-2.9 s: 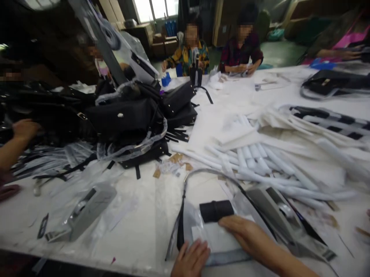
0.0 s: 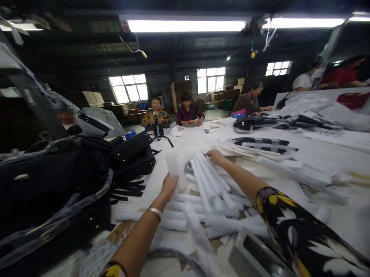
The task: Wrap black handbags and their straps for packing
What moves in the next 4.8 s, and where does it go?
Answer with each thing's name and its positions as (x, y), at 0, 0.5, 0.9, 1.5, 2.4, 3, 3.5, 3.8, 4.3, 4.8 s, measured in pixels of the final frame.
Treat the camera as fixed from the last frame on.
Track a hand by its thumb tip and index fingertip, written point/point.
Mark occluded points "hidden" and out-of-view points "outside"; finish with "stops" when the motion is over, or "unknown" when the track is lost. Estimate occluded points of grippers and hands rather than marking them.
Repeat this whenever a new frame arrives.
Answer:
black handbag in white wrapping: (176, 267) (176, 267) (176, 267) (176, 267) outside outside outside outside hidden outside
coiled strap in clear plastic: (190, 167) (186, 170) (182, 173) (170, 182) hidden hidden hidden hidden hidden hidden
white foam sheet: (175, 168) (161, 175) (161, 175) hidden hidden hidden hidden hidden hidden hidden
bunch of white foam sleeves: (209, 177) (207, 180) (214, 184) (216, 195) stops
left hand: (181, 174)/(178, 170) (178, 172)/(179, 161) (193, 164)/(192, 162) (159, 155)/(172, 173) unknown
right hand: (205, 159)/(205, 156) (200, 157)/(201, 153) (208, 172)/(201, 177) (186, 169)/(179, 169) unknown

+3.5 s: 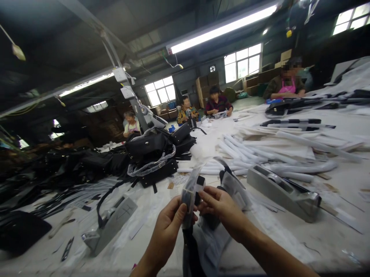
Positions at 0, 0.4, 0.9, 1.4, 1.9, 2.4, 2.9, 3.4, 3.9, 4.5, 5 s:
black handbag in white wrapping: (211, 231) (212, 232) (210, 234) (208, 231) (198, 214) (199, 212) (199, 211) (199, 211) (200, 214) (199, 215) (203, 217)
coiled strap in clear plastic: (197, 191) (195, 191) (197, 188) (201, 184) (194, 168) (195, 174) (195, 173) (194, 174) (195, 177) stops
small white paper strip: hidden hidden hidden hidden hidden hidden (266, 207) (279, 207) (213, 186) (200, 182) (184, 175)
left hand: (186, 203)/(193, 204) (191, 206)/(198, 206) (186, 194)/(185, 185) (192, 190)/(188, 182) (194, 172)/(184, 164) (196, 177)/(188, 173) (194, 176)/(190, 172) (192, 177)/(189, 171) (193, 177)/(195, 172) (196, 181)/(199, 171) (195, 184)/(172, 167)
right hand: (200, 190)/(197, 196) (199, 179)/(195, 189) (197, 185)/(193, 188) (205, 197)/(202, 189) (279, 214)/(274, 210) (269, 205)/(264, 200) (272, 204)/(270, 205) (289, 211)/(287, 210) (227, 190)/(228, 199) (197, 178)/(204, 188) (195, 179)/(203, 190)

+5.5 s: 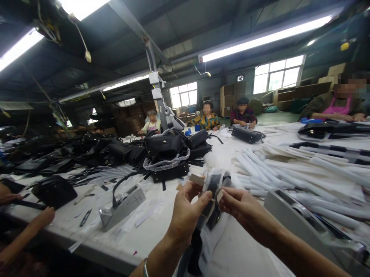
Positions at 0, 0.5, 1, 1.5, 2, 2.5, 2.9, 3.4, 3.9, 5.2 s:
black handbag in white wrapping: (213, 223) (212, 225) (214, 228) (215, 232) (220, 231) (218, 218) (217, 223) (219, 224) (215, 225) (215, 230)
coiled strap in clear plastic: (216, 185) (212, 184) (210, 184) (210, 185) (207, 183) (205, 179) (202, 187) (203, 187) (210, 189) (223, 196)
small white paper strip: (198, 180) (204, 187) (204, 188) (203, 186) (204, 186) (201, 179) (196, 187) (197, 187) (205, 190) (217, 199)
piece of clear tape: hidden hidden hidden hidden hidden hidden hidden (364, 262) (311, 232) (226, 203)
left hand: (212, 191)/(206, 178) (209, 194)/(209, 186) (204, 197)/(204, 184) (206, 202)/(205, 183) (209, 190)/(203, 180) (207, 181)/(201, 172) (203, 186)/(196, 180) (205, 188)/(198, 181) (211, 192)/(207, 186) (220, 203)/(218, 197)
right hand: (219, 194)/(214, 202) (210, 188)/(212, 194) (207, 190)/(214, 202) (207, 191)/(211, 200) (211, 189)/(205, 187) (331, 221)/(331, 226) (339, 214)/(332, 223) outside (321, 237)/(315, 235) (225, 204)/(223, 215)

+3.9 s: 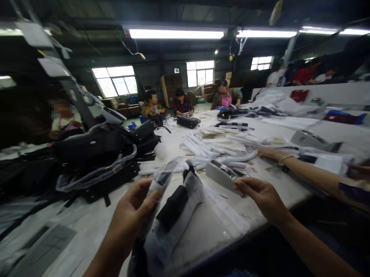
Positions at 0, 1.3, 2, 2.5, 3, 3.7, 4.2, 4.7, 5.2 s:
black handbag in white wrapping: (171, 219) (171, 225) (177, 221) (168, 236) (174, 219) (182, 211) stops
coiled strap in clear plastic: (161, 183) (174, 185) (172, 183) (164, 180) (167, 181) (166, 187) stops
small white paper strip: (156, 187) (169, 191) (167, 190) (163, 182) (170, 172) (166, 176) hidden hidden hidden
piece of clear tape: (232, 182) (177, 192) hidden hidden hidden hidden hidden hidden hidden
brown hang tag with string: hidden hidden hidden hidden hidden (129, 191) (137, 181) (170, 184) (202, 186)
left hand: (161, 188)/(157, 181) (171, 196)/(169, 189) (170, 191)/(155, 172) (127, 208)/(125, 191) (155, 212)/(161, 207) (133, 180)/(131, 181) (128, 151)/(130, 145) (143, 149)/(143, 144) (157, 183)/(158, 170)
right hand: (237, 184)/(234, 183) (177, 193)/(177, 204) (177, 194)/(169, 195) (159, 176)/(157, 178) (173, 171)/(171, 182) (191, 189)/(188, 187) (141, 168)/(135, 158) (161, 166)/(154, 169) (179, 162)/(179, 167)

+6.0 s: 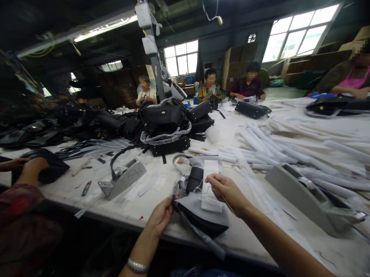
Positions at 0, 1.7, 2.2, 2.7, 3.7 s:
black handbag in white wrapping: (202, 204) (207, 192) (193, 196) (200, 196) (210, 201)
coiled strap in clear plastic: (180, 187) (171, 220) stops
brown hang tag with string: (223, 196) (189, 235) (185, 244) (185, 238) (182, 263)
right hand: (207, 175)/(206, 184) (187, 238)/(182, 241) unknown

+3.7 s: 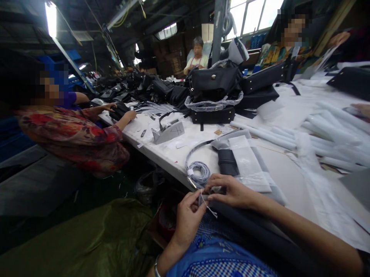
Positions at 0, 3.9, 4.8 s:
right hand: (209, 196)/(205, 192) outside unknown

